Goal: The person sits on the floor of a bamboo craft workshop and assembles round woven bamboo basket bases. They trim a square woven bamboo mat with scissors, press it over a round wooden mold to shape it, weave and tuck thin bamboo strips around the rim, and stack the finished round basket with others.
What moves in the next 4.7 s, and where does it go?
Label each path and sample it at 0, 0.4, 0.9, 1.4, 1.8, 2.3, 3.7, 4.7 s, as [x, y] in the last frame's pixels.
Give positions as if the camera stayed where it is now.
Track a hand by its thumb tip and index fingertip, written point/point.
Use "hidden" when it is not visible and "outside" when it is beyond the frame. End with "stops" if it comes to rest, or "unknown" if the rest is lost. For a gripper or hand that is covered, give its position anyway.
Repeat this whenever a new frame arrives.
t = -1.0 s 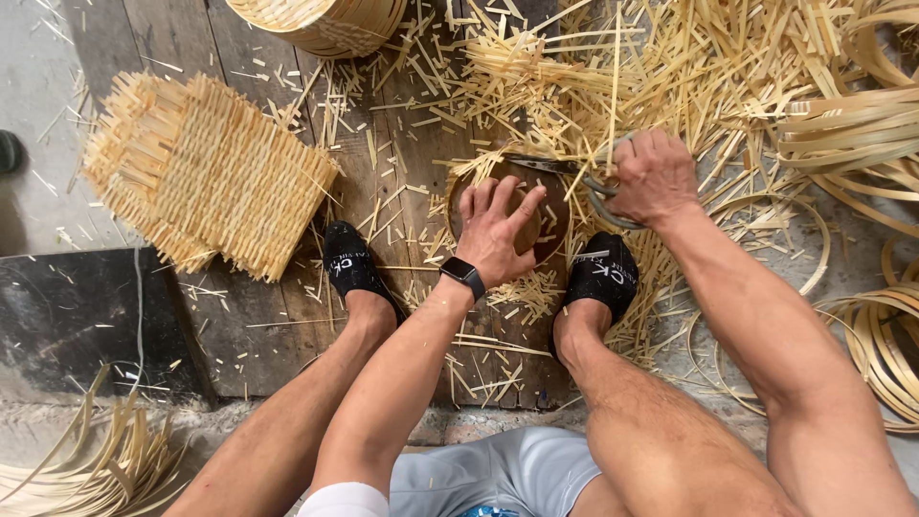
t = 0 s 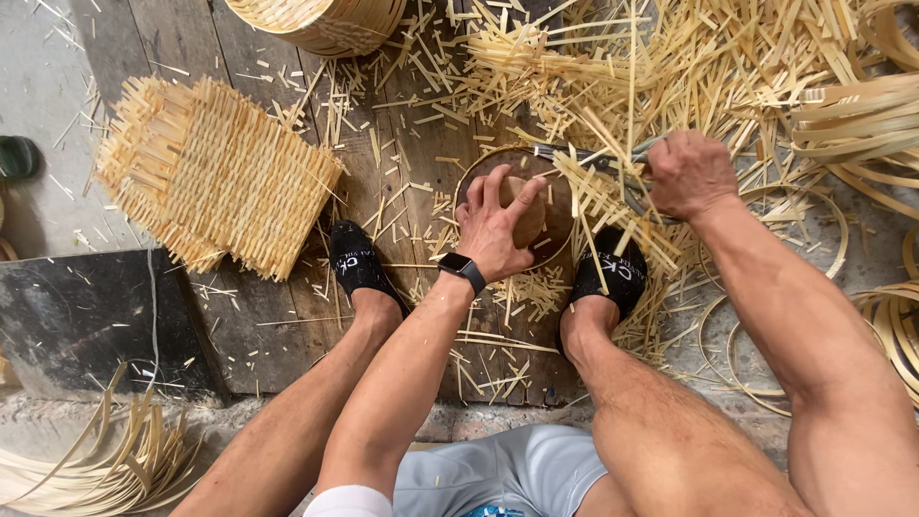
large metal scissors: [610, 167] [614, 169] [606, 160] [730, 240] [801, 20] [675, 97] stops
round dark wooden mold: [515, 210] [518, 214] [521, 220] [512, 190] [508, 190] [545, 211] [533, 197] [589, 211]
round woven bamboo basket: [515, 211] [518, 216] [521, 222] [512, 191] [508, 190] [545, 211] [533, 197] [459, 195]
left hand: [525, 256]/[540, 183] [516, 259]/[554, 203] [504, 265]/[555, 224] [545, 223]/[511, 151] [502, 170]/[440, 131] [542, 141]/[531, 141] [502, 240]/[501, 234] [388, 187]/[411, 180]
right hand: [654, 154]/[668, 169] [647, 168]/[664, 165] [639, 153]/[666, 165] [707, 262]/[730, 249] [750, 42]/[780, 60] [591, 187]/[593, 183] [580, 226]/[582, 225] [618, 233]/[589, 200]

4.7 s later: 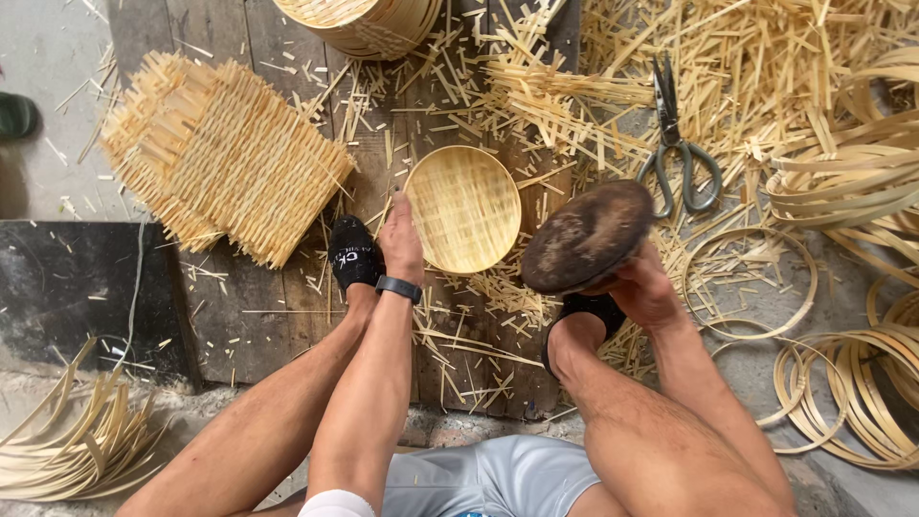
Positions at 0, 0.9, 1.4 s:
round dark wooden mold: [587, 237] [606, 239] [607, 247]
round woven bamboo basket: [461, 210] [423, 28] outside
left hand: [395, 193]/[416, 190] [389, 116]/[410, 106] [340, 7]/outside
right hand: [613, 260]/[587, 227] [630, 260]/[615, 233] [629, 267]/[626, 236]

